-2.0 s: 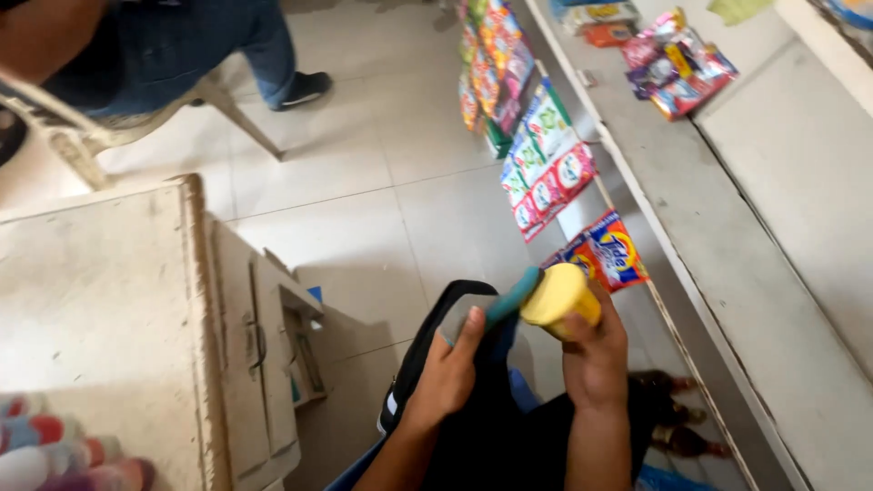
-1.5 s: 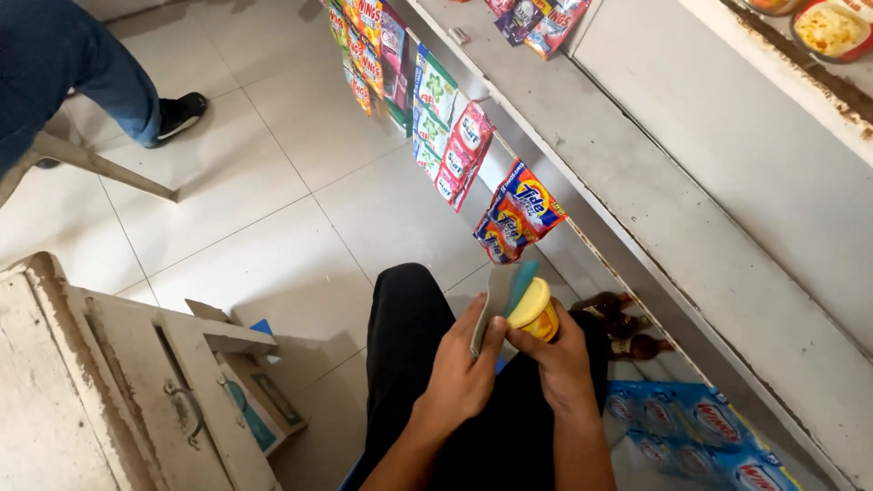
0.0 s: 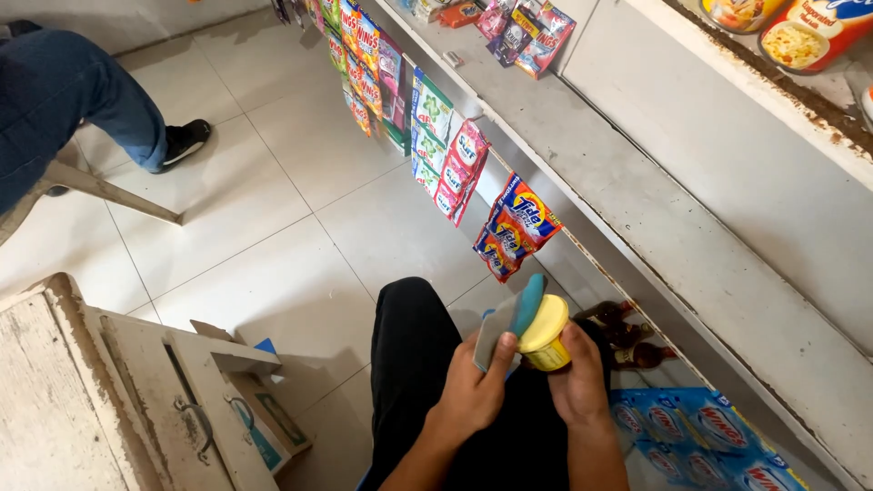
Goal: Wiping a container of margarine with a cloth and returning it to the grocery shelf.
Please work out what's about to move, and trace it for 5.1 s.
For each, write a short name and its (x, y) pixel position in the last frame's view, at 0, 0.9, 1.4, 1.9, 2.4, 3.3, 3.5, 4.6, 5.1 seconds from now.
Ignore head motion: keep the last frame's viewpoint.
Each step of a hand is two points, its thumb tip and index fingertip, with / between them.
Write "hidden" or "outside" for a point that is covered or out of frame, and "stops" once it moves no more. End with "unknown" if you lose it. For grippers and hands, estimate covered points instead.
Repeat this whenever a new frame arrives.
yellow margarine tub: (546, 334) (555, 319) (548, 326) (545, 321) (541, 323) (551, 330) (555, 322) (532, 335) (519, 330)
teal and grey cloth: (509, 318) (511, 323) (498, 325) (497, 327) (501, 311) (512, 311) (518, 317) (497, 304) (480, 301)
left hand: (510, 337)/(516, 354) (513, 343)/(514, 370) (498, 329)/(508, 336) (496, 331)/(511, 336) (504, 331)/(514, 340) (516, 339)/(521, 347) (516, 345)/(523, 357) (501, 333)/(513, 342) (472, 320)/(486, 310)
right hand: (570, 329)/(542, 320) (531, 341)/(561, 299) (548, 341)/(557, 305) (534, 339)/(552, 302) (540, 337)/(551, 302) (552, 343)/(557, 308) (543, 337)/(555, 305) (518, 370)/(542, 314) (492, 366)/(530, 314)

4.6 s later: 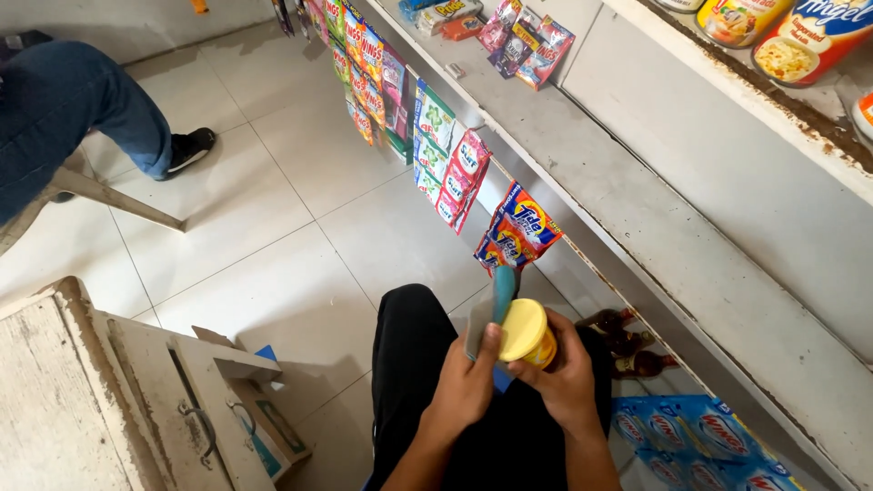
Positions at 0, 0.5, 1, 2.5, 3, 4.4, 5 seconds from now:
yellow margarine tub: (527, 334) (514, 329) (532, 332) (546, 336) (550, 321) (535, 326) (535, 325)
left hand: (496, 332)/(508, 341) (467, 319)/(482, 310) (484, 332)/(503, 339) (495, 327)/(516, 325) (502, 336)/(519, 351) (484, 323)/(503, 315) (483, 322)/(505, 319)
right hand: (513, 369)/(536, 313) (487, 365)/(525, 313) (520, 362)/(544, 315) (530, 366)/(545, 325) (529, 351)/(554, 313) (524, 360)/(557, 302) (524, 360)/(557, 302)

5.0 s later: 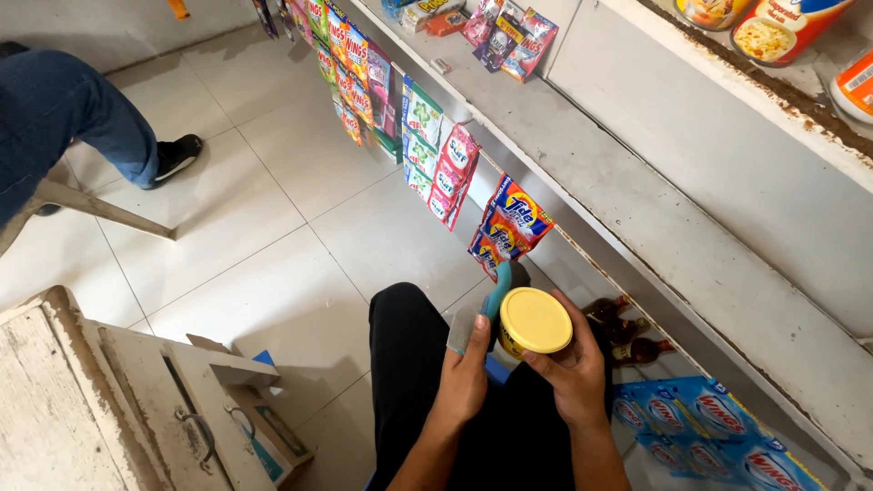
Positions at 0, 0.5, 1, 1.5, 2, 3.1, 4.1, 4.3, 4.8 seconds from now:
yellow margarine tub: (533, 322) (534, 322) (535, 324) (531, 329) (530, 328) (534, 328) (520, 321) (520, 309) (541, 299)
teal and grey cloth: (486, 301) (485, 302) (487, 301) (486, 302) (485, 301) (489, 300) (472, 298) (467, 298) (481, 287)
left hand: (481, 320)/(502, 317) (480, 321)/(500, 313) (482, 321)/(504, 316) (483, 321)/(504, 317) (483, 324)/(503, 320) (492, 327)/(511, 321) (481, 327)/(495, 307) (480, 329)/(500, 316) (487, 318)/(497, 291)
right hand: (523, 356)/(554, 297) (524, 357)/(553, 297) (523, 357)/(555, 297) (523, 362)/(554, 297) (519, 366)/(549, 300) (518, 364)/(549, 295) (526, 349)/(530, 314) (502, 342)/(532, 298) (499, 335)/(550, 289)

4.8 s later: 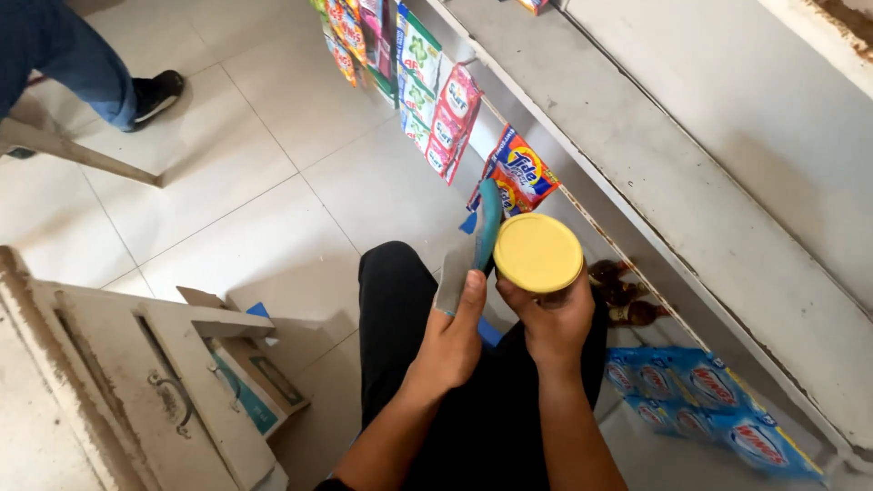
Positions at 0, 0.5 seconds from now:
yellow margarine tub: (539, 255) (568, 256)
teal and grey cloth: (473, 243) (509, 232)
left hand: (478, 278)/(491, 247) (518, 255)/(521, 234)
right hand: (492, 293)/(549, 244) (537, 294)/(578, 249)

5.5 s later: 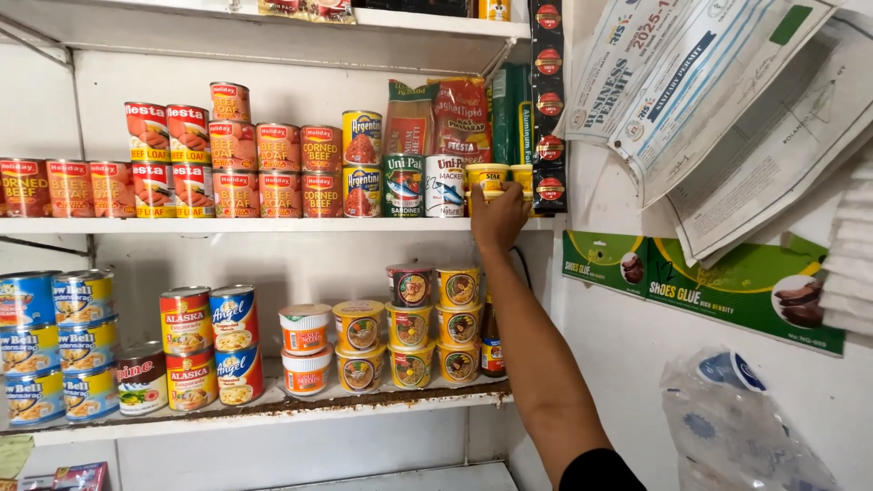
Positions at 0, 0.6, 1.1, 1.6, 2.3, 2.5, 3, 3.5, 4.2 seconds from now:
right hand: (476, 187)/(502, 187) (405, 348)/(435, 316) outside outside unknown

